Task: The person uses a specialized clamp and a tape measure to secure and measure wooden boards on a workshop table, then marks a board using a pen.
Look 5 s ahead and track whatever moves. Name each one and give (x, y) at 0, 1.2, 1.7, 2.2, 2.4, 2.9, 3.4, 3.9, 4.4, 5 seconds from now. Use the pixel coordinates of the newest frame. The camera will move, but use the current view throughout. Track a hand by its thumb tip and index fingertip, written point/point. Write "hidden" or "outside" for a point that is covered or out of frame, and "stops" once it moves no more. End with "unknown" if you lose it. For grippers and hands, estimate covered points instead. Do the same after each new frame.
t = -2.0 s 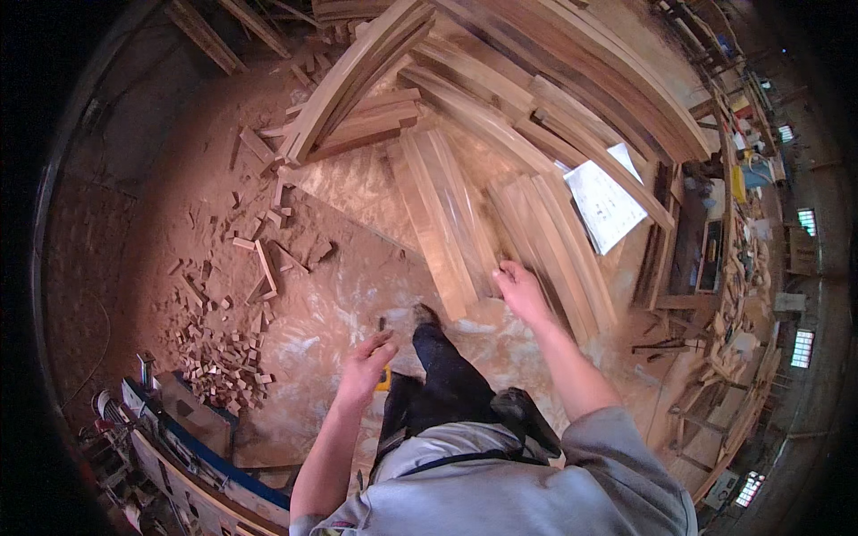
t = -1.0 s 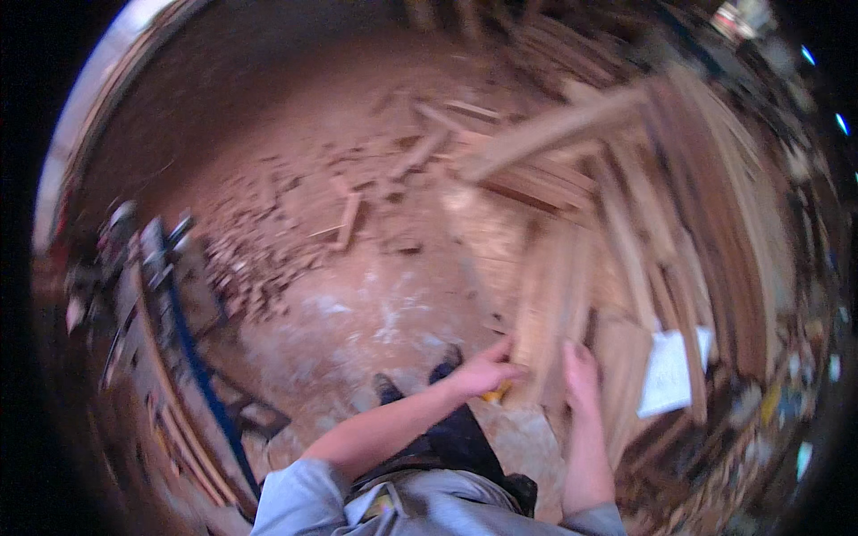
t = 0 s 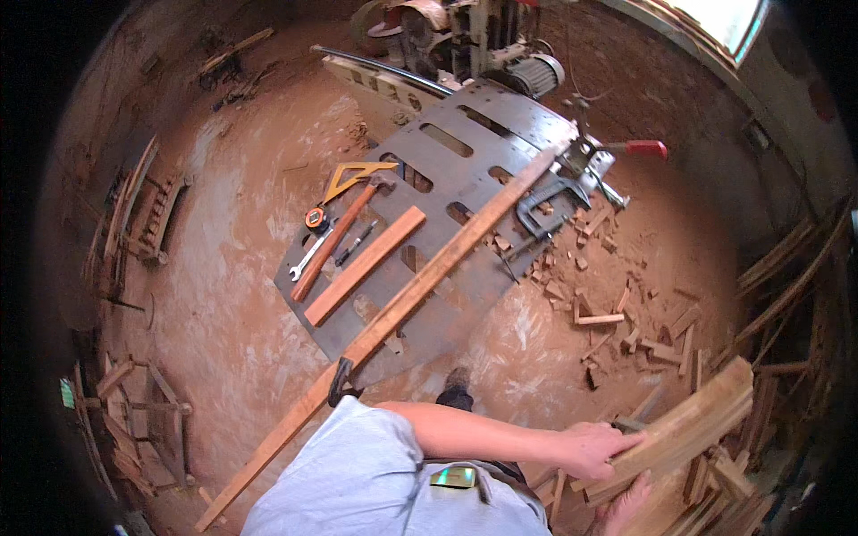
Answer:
bundle of curved wooden boards: (674, 423) (463, 153) (456, 154) (455, 134) stops
single curved wooden board: (685, 444) (493, 149) (482, 153) (489, 158) (496, 159) (515, 158) (516, 148) (499, 183) (497, 177) (522, 157)
yellow tape measure: hidden (419, 188) (403, 179) (400, 165) (399, 159) (396, 145) stops
left hand: (604, 470)/(642, 430) (442, 171)/(448, 155) (428, 164)/(434, 160) (449, 143)/(440, 153) (430, 115)/(417, 121) (441, 134)/(431, 134) (493, 205)/(475, 190) (479, 225)/(458, 213) (472, 227)/(454, 203) (502, 199)/(488, 182)
right hand: (650, 472)/(643, 458) (475, 162)/(476, 166) (462, 164)/(469, 174) (473, 163)/(476, 171) (480, 164)/(482, 173) (509, 158)/(498, 168) (501, 175)/(490, 173) (505, 190)/(497, 199) (514, 222)/(507, 226) (566, 235)/(560, 244)

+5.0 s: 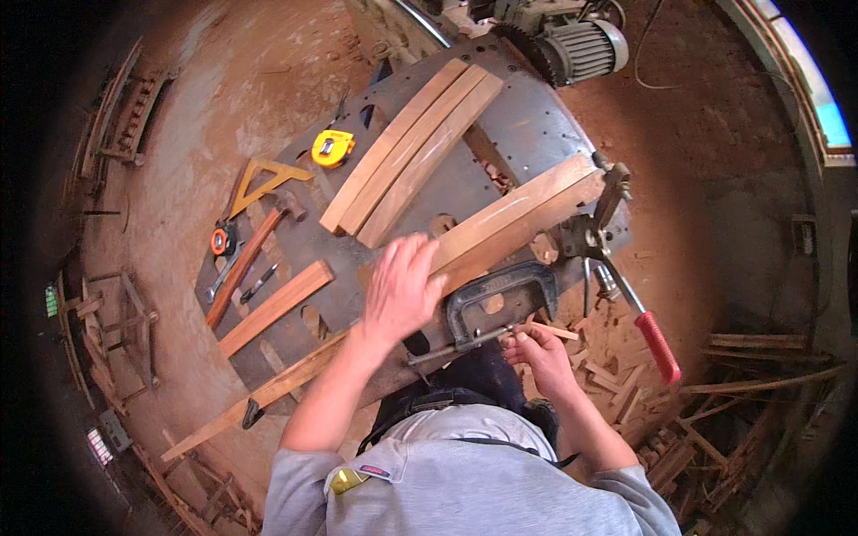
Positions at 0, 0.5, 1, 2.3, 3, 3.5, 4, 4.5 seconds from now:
single curved wooden board: (503, 214) (496, 218) (496, 218) (496, 218) (504, 208) (524, 194) (531, 194) (530, 188)
dark metal C-clamp: (496, 292) (504, 291) (497, 311) (282, 302) stops
left hand: (444, 283)/(434, 251) (455, 355)/(450, 352) (449, 378)/(443, 369) (272, 339)/(260, 335) (438, 301)/(413, 247) (454, 286)/(441, 230) stops
right hand: (518, 334)/(509, 333) (515, 326)/(497, 339) (513, 340)/(498, 339) (481, 325)/(473, 324) (539, 327)/(533, 318) (517, 271)/(519, 255) (489, 206)/(501, 190) (484, 207)/(496, 196)

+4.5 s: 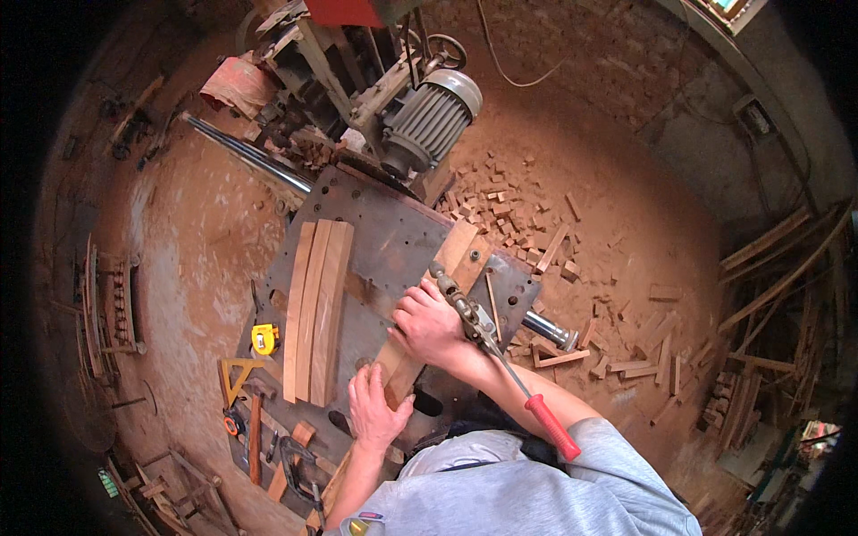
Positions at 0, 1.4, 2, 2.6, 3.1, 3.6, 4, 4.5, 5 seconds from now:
single curved wooden board: (422, 301) (421, 302) (332, 368) (396, 342) (426, 288) (420, 295) (413, 297) (409, 297) (413, 291)
left hand: (407, 400)/(378, 366) (383, 373)/(369, 369) (313, 395)/(279, 348) (379, 412)/(357, 381) (400, 353)/(391, 331) (412, 388)/(372, 349) (403, 388)/(362, 350) (393, 394)/(356, 358) (390, 396)/(353, 359)
right hand: (395, 335)/(400, 320) (393, 331)/(401, 315) (353, 360)/(336, 320) (402, 391)/(402, 369) (398, 325)/(401, 307) (390, 328)/(399, 319) (384, 325)/(394, 317) (374, 330)/(374, 314) (371, 333)/(377, 316)

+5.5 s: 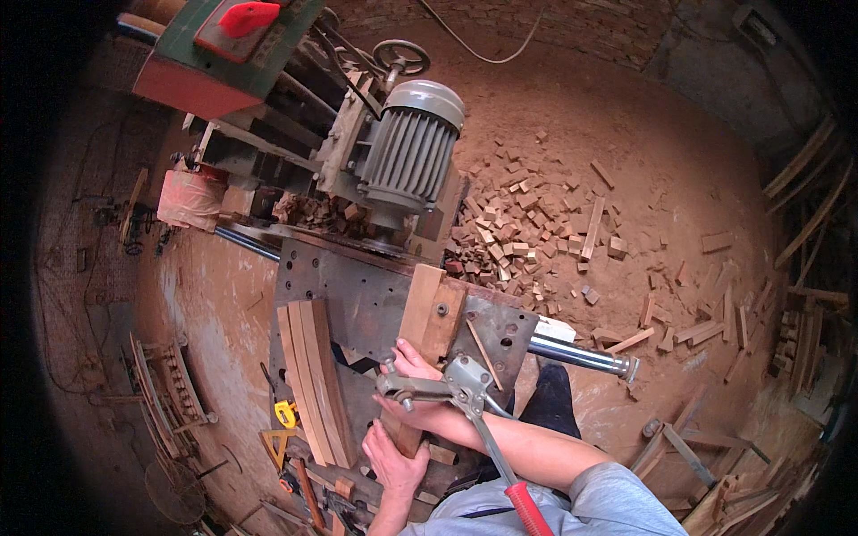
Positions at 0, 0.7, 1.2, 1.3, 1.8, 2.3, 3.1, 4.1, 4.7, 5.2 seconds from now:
single curved wooden board: (410, 348) (408, 348) (414, 345) (413, 346) (411, 343) (416, 339) (414, 341) (407, 328) (411, 330) (413, 334)
red rotary switch knob: (249, 19) (249, 19) (249, 19) (249, 19) (249, 19) (249, 19) (270, 15) hidden hidden hidden
left hand: (422, 446)/(376, 421) (425, 440)/(378, 418) (432, 424)/(381, 403) (436, 415)/(383, 391) (439, 384)/(388, 361) (447, 386)/(396, 366) (444, 392)/(394, 370) (433, 383)/(386, 361) (435, 387)/(388, 364) (435, 395)/(388, 371)
right hand: (381, 397)/(383, 376) (384, 382)/(396, 370) (488, 462)/(486, 451) (533, 443)/(534, 432) (592, 354)/(598, 350) (275, 30)/outside (273, 8)/(326, 30) (494, 353)/(485, 364) (498, 356)/(492, 362) (493, 382)/(518, 357)

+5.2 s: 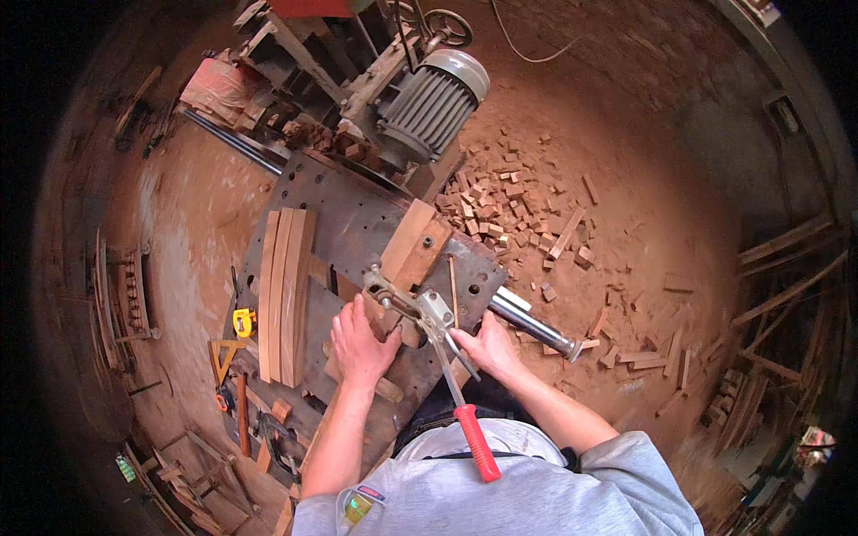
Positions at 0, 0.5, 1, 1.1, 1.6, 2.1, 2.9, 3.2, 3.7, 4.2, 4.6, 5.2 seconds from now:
thin wooden stick: (453, 292) (573, 266) hidden hidden hidden hidden hidden hidden hidden hidden hidden hidden
left hand: (394, 332)/(357, 297) (390, 327)/(357, 297) (362, 308)/(363, 293) (359, 311)/(362, 294) (381, 321)/(362, 294) (395, 331)/(364, 295) (390, 330)/(370, 302) (358, 317)/(354, 298) (359, 315)/(356, 297) (388, 335)/(371, 300) (399, 333)/(355, 288) (391, 325)/(373, 310)
right hand: (450, 331)/(476, 317) (533, 291)/(515, 298) (465, 311)/(460, 311) (462, 311)/(460, 313) (462, 317)/(458, 314) (460, 312)/(455, 308) (453, 317)/(451, 312) (451, 321)/(454, 316) (450, 320)/(451, 316) stops

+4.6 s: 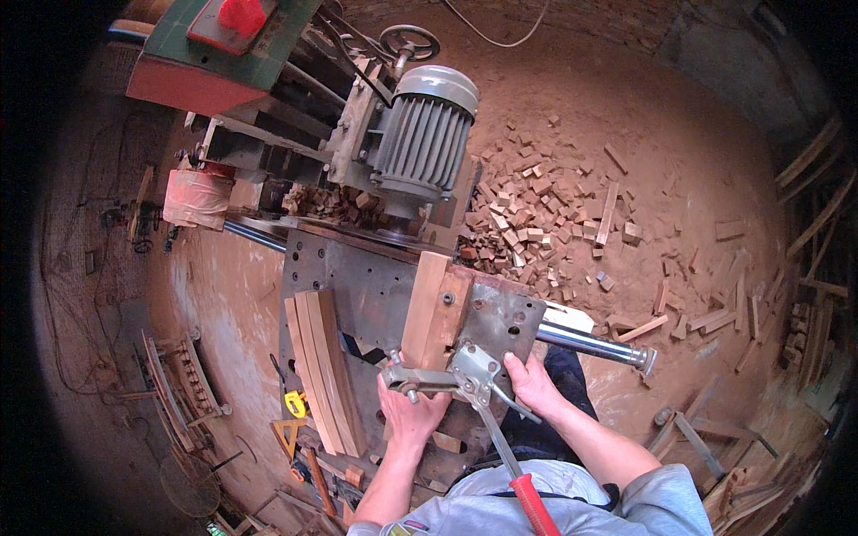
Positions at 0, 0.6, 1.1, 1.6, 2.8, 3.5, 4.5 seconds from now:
left hand: (452, 385)/(395, 351) (440, 380)/(419, 370) (441, 384)/(391, 350) (443, 374)/(415, 360) (421, 372)/(404, 355) (449, 381)/(396, 348) (441, 371)/(401, 352)
right hand: (503, 356)/(506, 345) (501, 352)/(502, 344) (498, 349)/(498, 338) (501, 348)/(502, 338) (510, 355)/(509, 345) (504, 354)/(503, 345) (498, 338)/(494, 330)

